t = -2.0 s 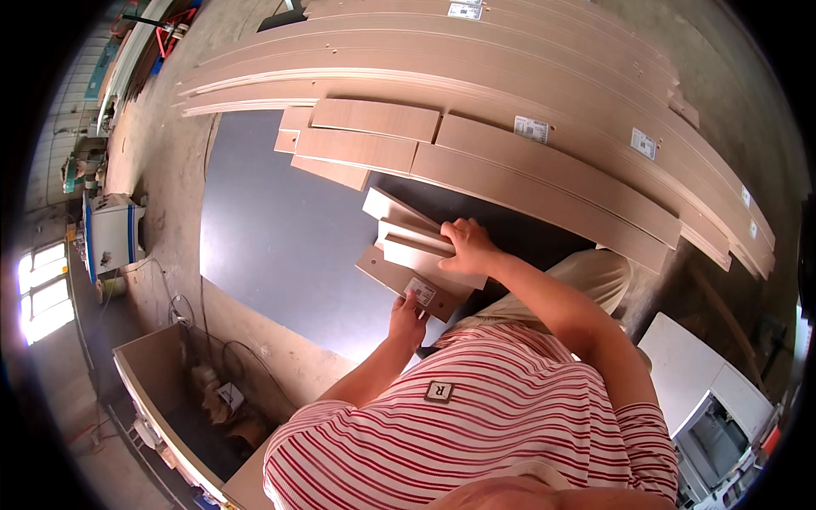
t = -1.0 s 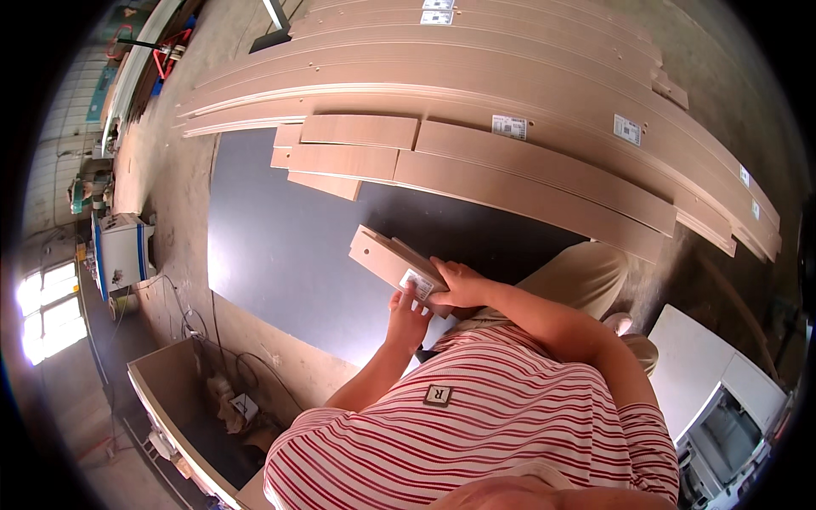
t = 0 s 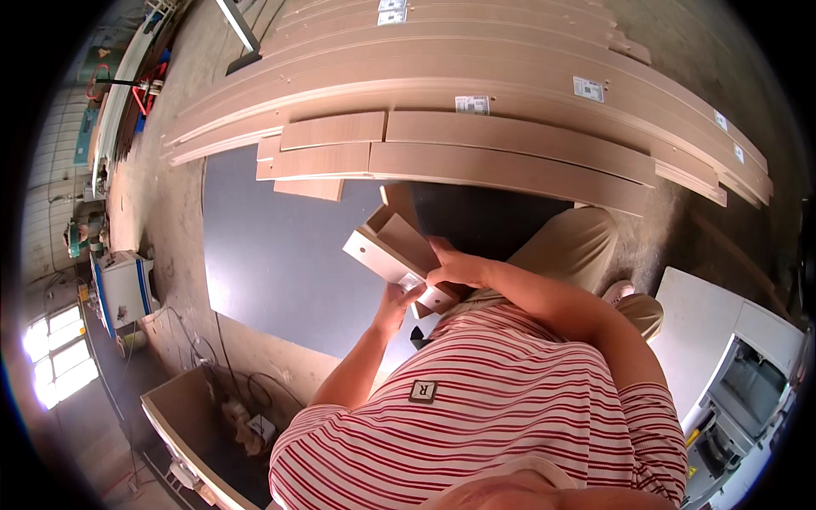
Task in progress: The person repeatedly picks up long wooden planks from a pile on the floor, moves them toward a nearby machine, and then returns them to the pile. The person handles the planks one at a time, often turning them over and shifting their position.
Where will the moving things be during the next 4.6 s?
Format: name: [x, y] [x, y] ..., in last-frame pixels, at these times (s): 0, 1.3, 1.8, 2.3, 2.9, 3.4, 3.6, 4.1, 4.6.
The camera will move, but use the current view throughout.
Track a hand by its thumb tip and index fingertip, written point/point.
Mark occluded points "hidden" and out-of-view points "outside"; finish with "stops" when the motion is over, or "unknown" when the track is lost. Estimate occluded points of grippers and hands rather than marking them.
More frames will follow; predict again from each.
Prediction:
bundle of short wooden boards: [398, 252] [407, 246] [408, 229] [343, 165] [322, 154] [339, 132] stops
left hand: [424, 287]/[412, 261] [437, 280]/[421, 236] [439, 289]/[436, 237] [328, 155]/[348, 141] [314, 141]/[321, 154] [336, 99]/[341, 104] [339, 119]/[337, 118] [527, 249]/[537, 237] [525, 263]/[534, 253]
right hand: [427, 283]/[422, 236] [435, 281]/[421, 218] [436, 283]/[434, 218] [464, 168]/[465, 155] [559, 224]/[552, 220] [697, 276]/[687, 268] [764, 361]/[761, 354] unknown

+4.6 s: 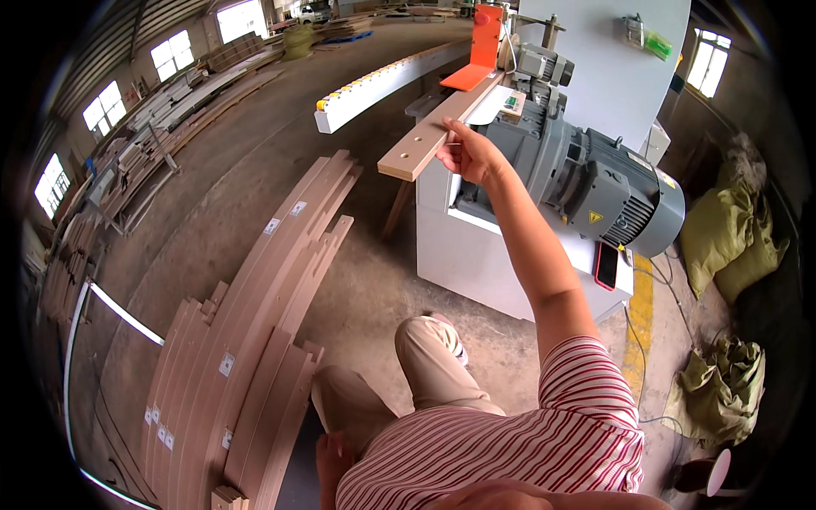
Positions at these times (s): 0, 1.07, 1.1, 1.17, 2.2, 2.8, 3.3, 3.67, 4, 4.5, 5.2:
bundle of short wooden boards: [229, 500] [229, 500] [229, 500] [229, 500] outside outside outside outside outside stops
long drilled plank with label: [444, 120] [300, 392] [303, 389] [307, 381] [292, 370] [285, 379] [288, 385] [297, 384] [298, 384] [244, 444] [244, 444]
left hand: [345, 444]/[339, 436] [274, 491]/[266, 482] [277, 500]/[261, 493] outside/[243, 507] outside outside outside outside outside outside outside
right hand: [446, 125]/[440, 139] [341, 318]/[335, 320] [345, 314]/[339, 317] [351, 306]/[344, 309] [329, 294]/[324, 296] [309, 294]/[305, 294] [313, 294]/[307, 293] [327, 296]/[321, 294] [332, 306]/[326, 304] [268, 412]/[272, 409] [276, 398]/[254, 378]

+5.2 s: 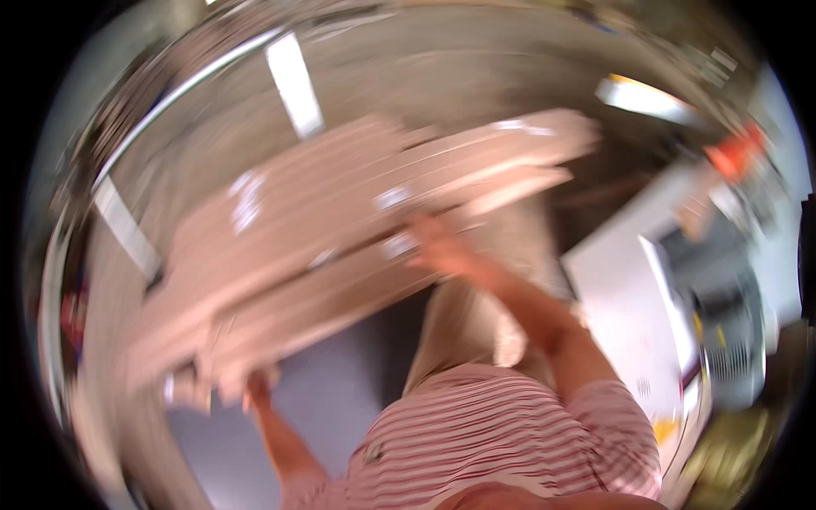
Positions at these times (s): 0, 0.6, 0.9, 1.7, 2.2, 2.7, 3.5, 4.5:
long drilled plank with label: [699, 204] [720, 212] [730, 208] [246, 242] [330, 314] [348, 300] stops
left hand: [236, 353]/[236, 366] [327, 340]/[315, 333] [404, 318]/[403, 304] [284, 224]/[274, 227] [328, 323]/[330, 322] [341, 309]/[348, 316] [351, 320]/[343, 297] [381, 298]/[379, 283]
right hand: [411, 262]/[405, 229] [711, 228]/[722, 229] [730, 235]/[737, 222] [438, 316]/[435, 243] [431, 300]/[416, 276] [437, 274]/[425, 261] [573, 292]/[575, 286] [682, 367]/[687, 384]

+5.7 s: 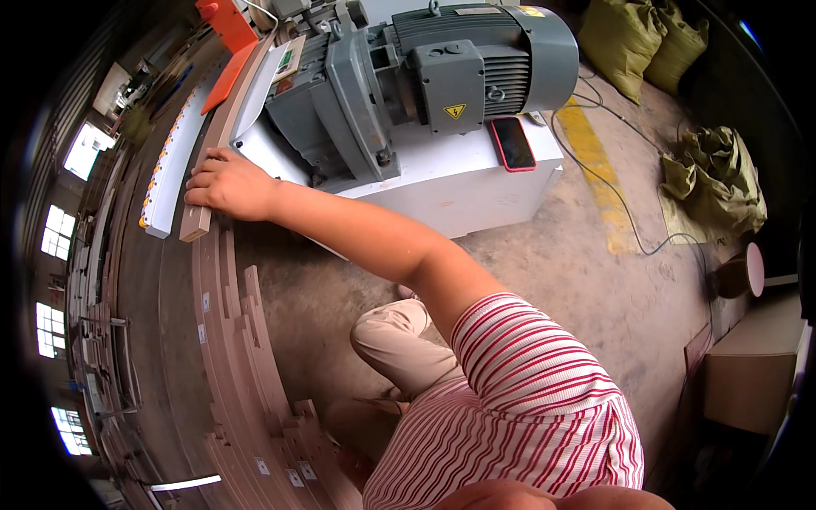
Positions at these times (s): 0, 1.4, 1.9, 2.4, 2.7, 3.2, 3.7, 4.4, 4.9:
long drilled plank with label: [223, 127] [309, 423] outside outside outside [401, 498] [407, 494] stops
left hand: [345, 443]/[344, 438] [355, 509]/[313, 499] outside outside outside [407, 505]/outside outside outside outside
right hand: [210, 205]/[192, 200] [257, 394]/[263, 393] [310, 431]/[319, 430] [363, 347]/[365, 349] [364, 344]/[363, 345] [365, 346]/[365, 348] [365, 337]/[367, 338] stops

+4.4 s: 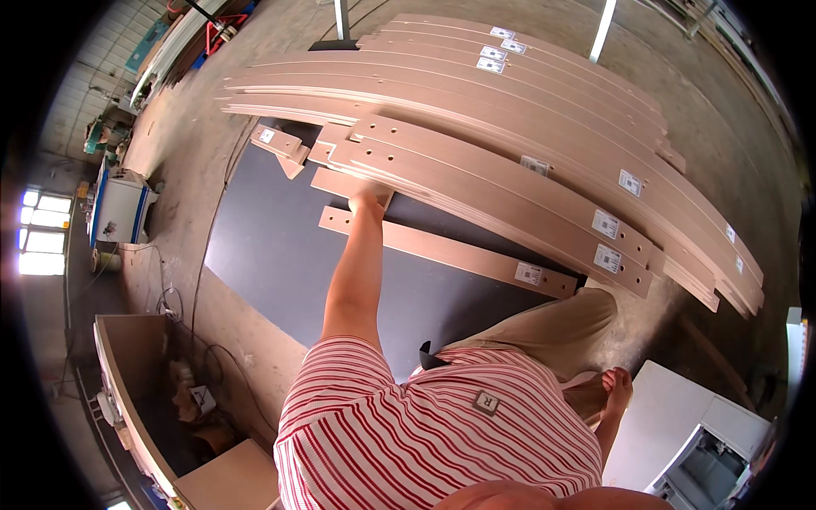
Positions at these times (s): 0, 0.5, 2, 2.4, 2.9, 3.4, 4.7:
long drilled plank with label: [449, 252] [449, 252] [452, 258] [454, 257] [483, 262] [524, 265] [524, 265]
short plain wooden board: [352, 187] [351, 186] [314, 176] [320, 177] [336, 176] hidden hidden
long drilled wooden plank: hidden hidden [751, 431] [751, 431] [751, 431] [751, 431] [570, 333]
left hand: [375, 188]/[376, 190] [374, 208]/[365, 205] [344, 187]/[329, 182] [338, 196]/[332, 191] [384, 210]/[383, 190] [451, 236]/[465, 223] [371, 230]/[400, 208]
right hand: [619, 370]/[615, 369] [619, 380]/[615, 378] [531, 303]/[534, 284] [523, 287]/[524, 277] [534, 292]/[544, 284] [641, 359]/[652, 354] [642, 358]/[647, 335]

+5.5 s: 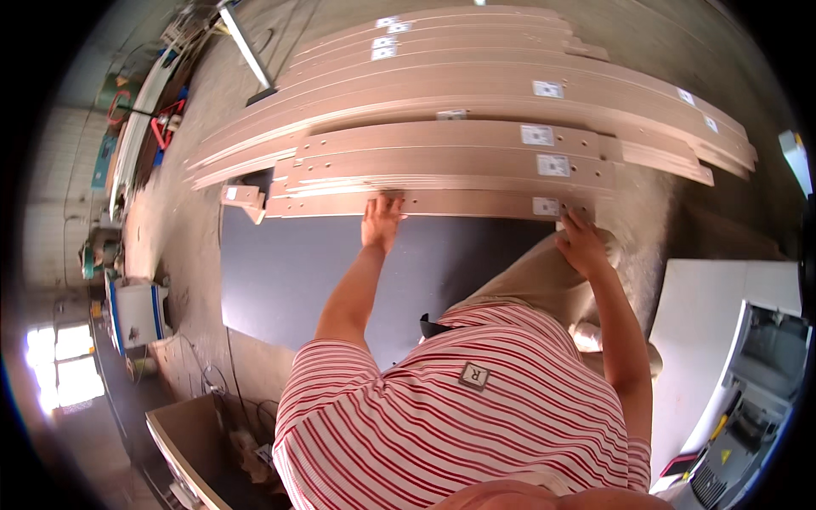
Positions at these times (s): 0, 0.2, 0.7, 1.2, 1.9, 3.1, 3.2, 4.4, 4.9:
long drilled wooden plank: [427, 203] [447, 200] [472, 200] [473, 203] [473, 203] [473, 203] [473, 203] hidden hidden
long wooden plank with central label: hidden hidden hidden hidden hidden [734, 248] [704, 235] hidden hidden
left hand: [403, 216]/[399, 196] [399, 209]/[396, 193] [413, 197]/[421, 181] [411, 203]/[408, 182] [515, 250]/[528, 226] [418, 121]/[437, 106] [399, 140]/[416, 127] [765, 393]/[772, 384] unknown
right hand: [559, 240]/[565, 218] [567, 243]/[572, 222] [643, 298]/[650, 292] [704, 295]/[696, 292] unknown

